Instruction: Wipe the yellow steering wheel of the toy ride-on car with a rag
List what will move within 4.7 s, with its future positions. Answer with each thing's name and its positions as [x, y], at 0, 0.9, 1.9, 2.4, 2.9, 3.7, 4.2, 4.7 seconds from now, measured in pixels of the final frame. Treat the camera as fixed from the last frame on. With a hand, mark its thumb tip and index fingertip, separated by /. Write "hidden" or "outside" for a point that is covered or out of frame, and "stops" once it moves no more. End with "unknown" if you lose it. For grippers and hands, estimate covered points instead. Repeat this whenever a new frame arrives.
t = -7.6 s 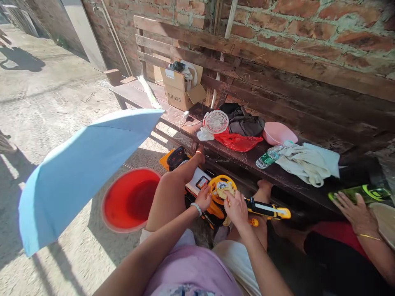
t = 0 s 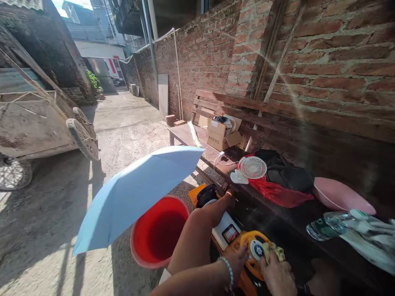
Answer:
yellow patterned rag: [272, 252] [277, 253] [304, 285] outside outside [302, 285] outside outside
right hand: [266, 256]/[268, 254] [274, 260]/[276, 250] [312, 288]/[308, 278] outside outside [301, 285]/[294, 283] [302, 272]/[300, 274] [329, 276]/[327, 273]

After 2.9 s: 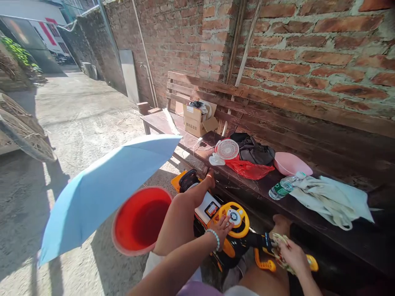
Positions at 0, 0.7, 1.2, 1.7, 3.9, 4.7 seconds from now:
yellow patterned rag: [281, 247] [263, 233] [266, 240] [278, 237] hidden [287, 247]
right hand: [281, 238]/[278, 243] [263, 234]/[258, 234] [263, 225]/[262, 226] [280, 223]/[279, 221] unknown

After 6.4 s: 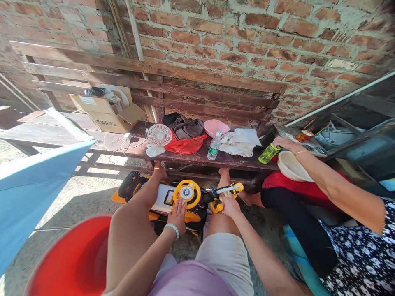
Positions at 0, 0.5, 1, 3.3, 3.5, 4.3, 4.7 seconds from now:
yellow patterned rag: [225, 198] [230, 197] [232, 196] [231, 198] [225, 199] [233, 198] [224, 197]
right hand: [224, 204]/[221, 193] [230, 198]/[228, 190] [234, 195]/[235, 187] [228, 188]/[229, 189] [220, 188]/[222, 189] [230, 191]/[230, 190] [217, 187]/[221, 193]

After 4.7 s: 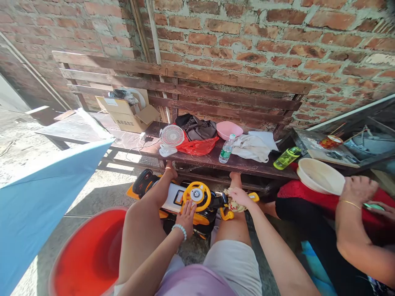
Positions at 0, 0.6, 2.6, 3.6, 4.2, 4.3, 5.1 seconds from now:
yellow patterned rag: [235, 203] [220, 194] hidden hidden [207, 215] [208, 213] [210, 209]
right hand: [228, 192]/[231, 198] [217, 198]/[217, 193] [195, 217]/[191, 209] unknown

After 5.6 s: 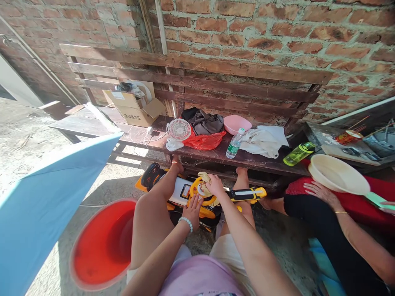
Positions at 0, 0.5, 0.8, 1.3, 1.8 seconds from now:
yellow patterned rag: [204, 183] [211, 193] [215, 199] [201, 187] [212, 187]

